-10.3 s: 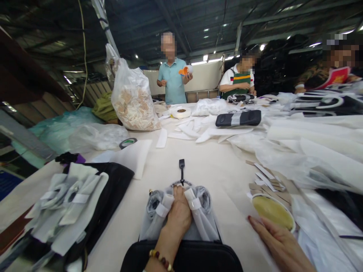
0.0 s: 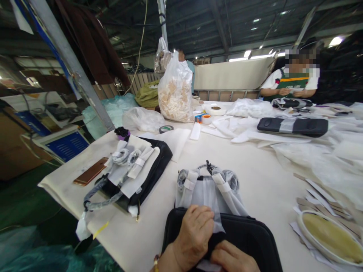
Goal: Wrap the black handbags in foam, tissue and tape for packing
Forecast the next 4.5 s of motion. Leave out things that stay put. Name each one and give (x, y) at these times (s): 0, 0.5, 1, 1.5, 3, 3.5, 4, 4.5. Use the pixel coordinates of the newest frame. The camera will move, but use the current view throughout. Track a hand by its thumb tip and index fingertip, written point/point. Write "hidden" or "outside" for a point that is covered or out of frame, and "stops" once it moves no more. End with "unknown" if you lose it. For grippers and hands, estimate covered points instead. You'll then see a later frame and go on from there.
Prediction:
black handbag with wrapped straps: (216, 221) (217, 224) (219, 226) (219, 225) (219, 238) (221, 240) (218, 232) (217, 228)
translucent white tissue strip: (213, 212) (215, 218) (215, 220) (217, 221) (214, 231) (215, 232) (214, 231) (212, 225)
left hand: (209, 223)/(218, 226) (217, 239)/(219, 241) (216, 242)/(218, 246) (216, 234)/(217, 237) outside/(215, 247) outside/(216, 249) outside/(217, 253) outside/(212, 260)

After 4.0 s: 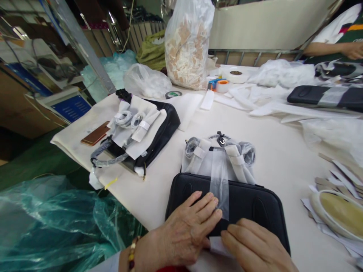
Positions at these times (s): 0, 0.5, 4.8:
left hand: (213, 242)/(222, 215) (213, 233)/(215, 218) (223, 239)/(229, 219)

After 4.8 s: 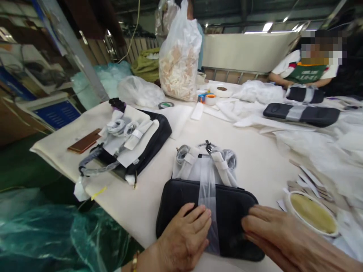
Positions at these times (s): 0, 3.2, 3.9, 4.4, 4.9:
small piece of clear tape: hidden hidden outside (207, 201) (202, 197)

